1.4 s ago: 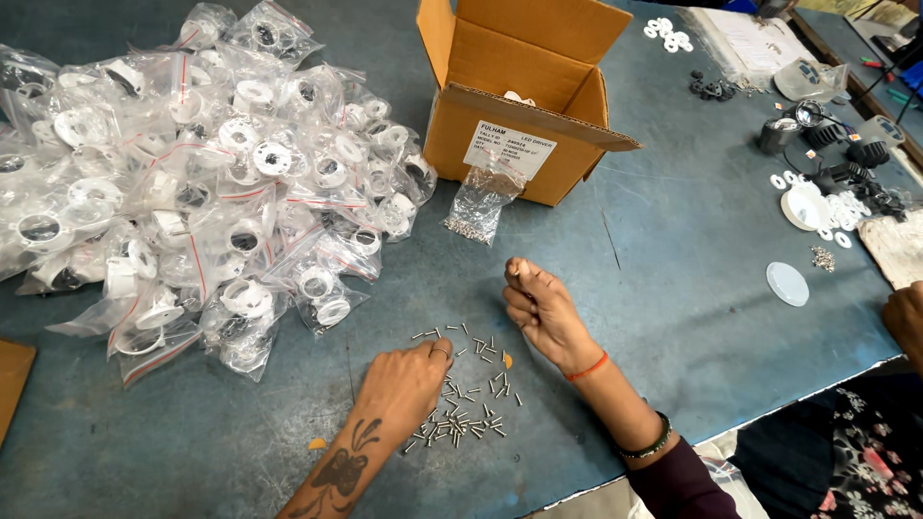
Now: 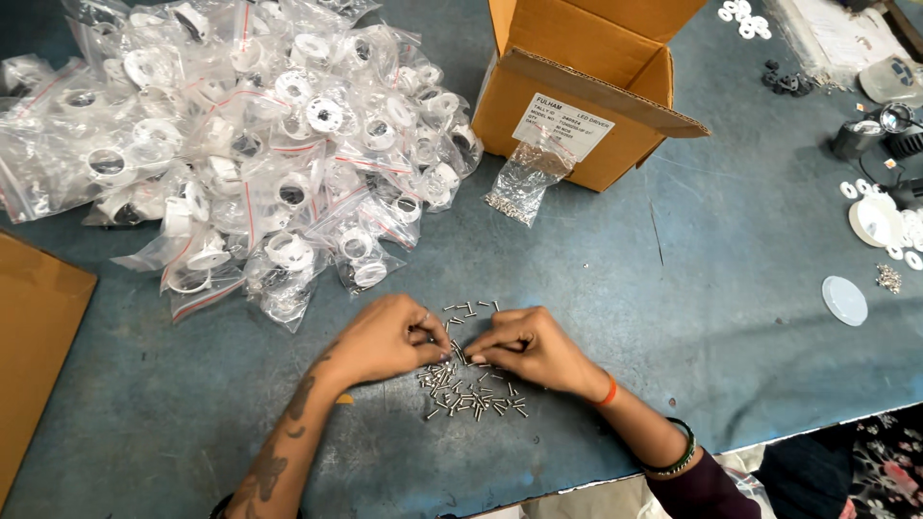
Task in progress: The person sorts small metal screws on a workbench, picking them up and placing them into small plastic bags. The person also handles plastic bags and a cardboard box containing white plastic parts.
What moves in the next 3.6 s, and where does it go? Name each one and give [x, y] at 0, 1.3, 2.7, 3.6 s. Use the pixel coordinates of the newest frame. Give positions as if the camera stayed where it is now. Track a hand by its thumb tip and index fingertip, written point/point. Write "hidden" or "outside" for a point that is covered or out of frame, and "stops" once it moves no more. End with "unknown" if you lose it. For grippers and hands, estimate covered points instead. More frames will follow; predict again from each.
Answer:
handful of small metal screws: hidden hidden [419, 337] [379, 290]
left hand: [440, 358]/[442, 349] [453, 320]/[457, 326] [436, 360]/[439, 349] [383, 263]/[392, 268]
right hand: [480, 361]/[468, 353] [522, 285]/[528, 306] [513, 308]/[513, 326] [447, 362]/[438, 353]

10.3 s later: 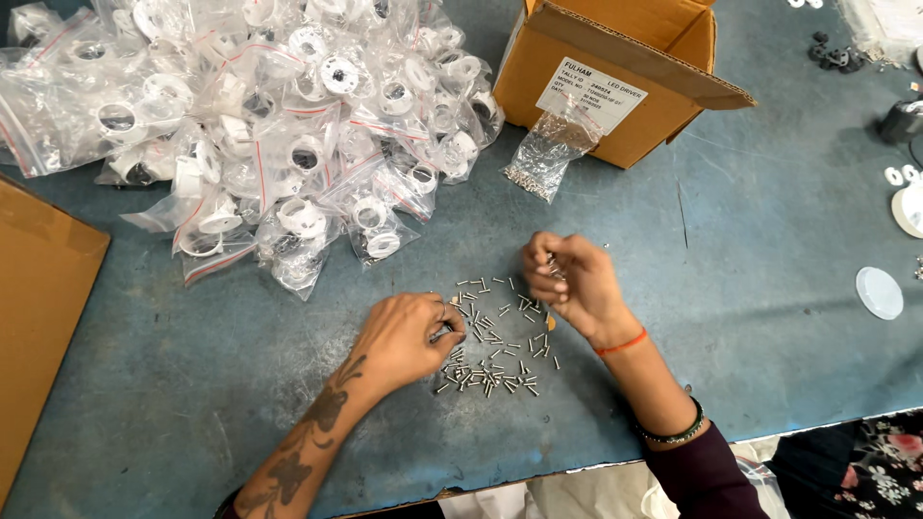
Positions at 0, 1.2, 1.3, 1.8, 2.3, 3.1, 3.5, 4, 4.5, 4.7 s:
handful of small metal screws: [440, 332] [413, 313] [422, 327] [424, 340] [392, 302] [441, 350] [439, 341] [430, 341] hidden hidden
handful of small metal screws: [555, 268] hidden hidden hidden hidden hidden hidden hidden [522, 309] [507, 321]
left hand: [453, 338]/[456, 332] [443, 320]/[453, 313] [441, 346]/[448, 337] [434, 356]/[436, 350] [407, 291]/[409, 298] [452, 377]/[451, 366] [452, 358]/[458, 347] [437, 361]/[444, 350] [436, 366]/[443, 357] [438, 352]/[444, 348]
right hand: [545, 246]/[546, 266] [482, 367]/[474, 365] [482, 366]/[473, 363] [472, 359]/[465, 355] [470, 358]/[462, 354] [483, 372]/[476, 361] [480, 355]/[472, 340] [480, 346]/[472, 337] [496, 294]/[493, 313] [468, 341]/[461, 338]

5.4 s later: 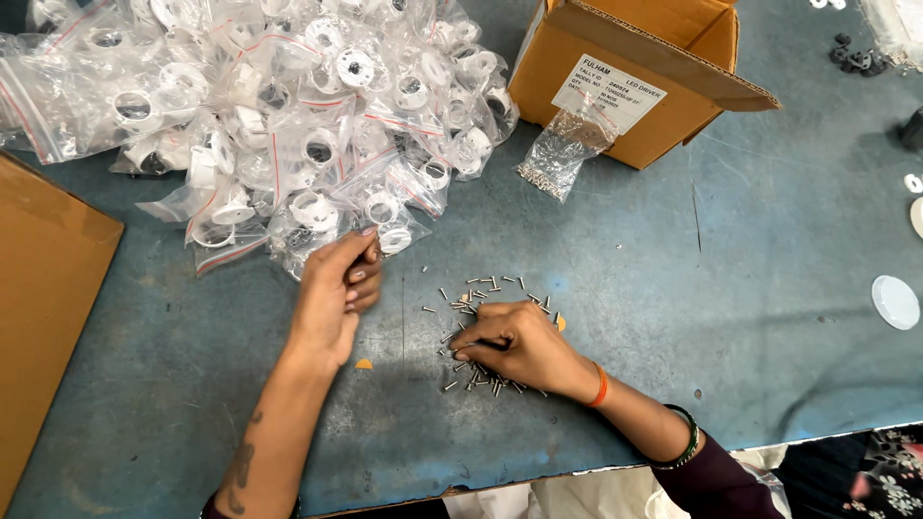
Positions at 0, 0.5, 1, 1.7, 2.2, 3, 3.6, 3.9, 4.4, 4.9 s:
handful of small metal screws: hidden hidden hidden hidden [550, 289] hidden hidden hidden [569, 286] hidden
left hand: [366, 235]/[370, 261] [426, 294]/[419, 272] [420, 276]/[421, 265] [401, 246]/[404, 260] [458, 333]/[464, 326] [466, 341]/[470, 334] [427, 258]/[434, 263] [443, 271]/[447, 279] [473, 369]/[477, 362] [470, 393]/[473, 377]
right hand: [461, 356]/[454, 344] [474, 337]/[467, 327] [481, 324]/[475, 314] [447, 359]/[434, 345] [541, 274]/[532, 295] [498, 303]/[487, 321] [480, 365]/[463, 355] [477, 375]/[468, 369] [564, 263]/[560, 276] [500, 393]/[492, 377]

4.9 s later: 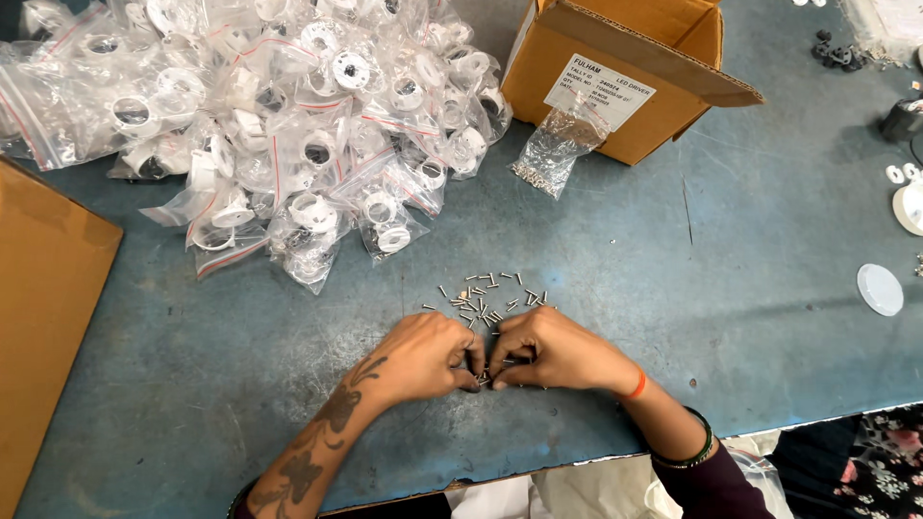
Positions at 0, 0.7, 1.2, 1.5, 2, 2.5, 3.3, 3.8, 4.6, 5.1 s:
handful of small metal screws: hidden [450, 338] [436, 324] [428, 315] [414, 300] hidden hidden hidden [411, 301] hidden
left hand: [471, 390]/[474, 374] [461, 357]/[468, 351] [459, 362]/[472, 356] [466, 356]/[472, 351] [430, 276]/[439, 298] [452, 359]/[457, 351] [465, 355]/[466, 345] [462, 362]/[471, 352] [414, 281]/[423, 298] [467, 382]/[475, 373]
right hand: [501, 389]/[493, 374] [494, 378]/[485, 365] [489, 375]/[483, 365] [490, 363]/[486, 358] [499, 320]/[490, 329] [476, 369]/[467, 359] [516, 370]/[500, 363] [516, 376]/[506, 373] [501, 371]/[486, 362] [502, 358]/[494, 354]

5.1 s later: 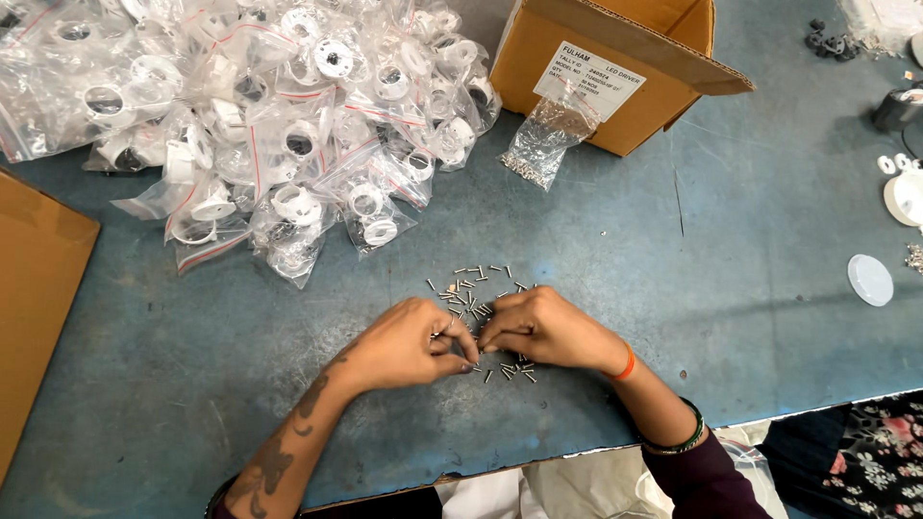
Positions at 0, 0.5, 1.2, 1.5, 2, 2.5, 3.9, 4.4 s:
handful of small metal screws: hidden hidden hidden hidden [421, 297] [458, 326] hidden hidden
handful of small metal screws: hidden hidden [567, 268] [581, 256] hidden hidden [605, 293] [591, 345]
left hand: [457, 372]/[465, 363] [459, 378]/[468, 369] [478, 369]/[475, 364] [488, 348]/[480, 348] [431, 268]/[434, 284] [482, 338]/[483, 328] [495, 338]/[498, 325] [494, 331]/[496, 319]
right hand: [491, 348]/[483, 344] [496, 337]/[495, 329] [555, 242]/[566, 262] [582, 226]/[583, 246] [535, 262]/[523, 283] [538, 363]/[530, 360] [603, 260]/[604, 283] [555, 337]/[540, 347]

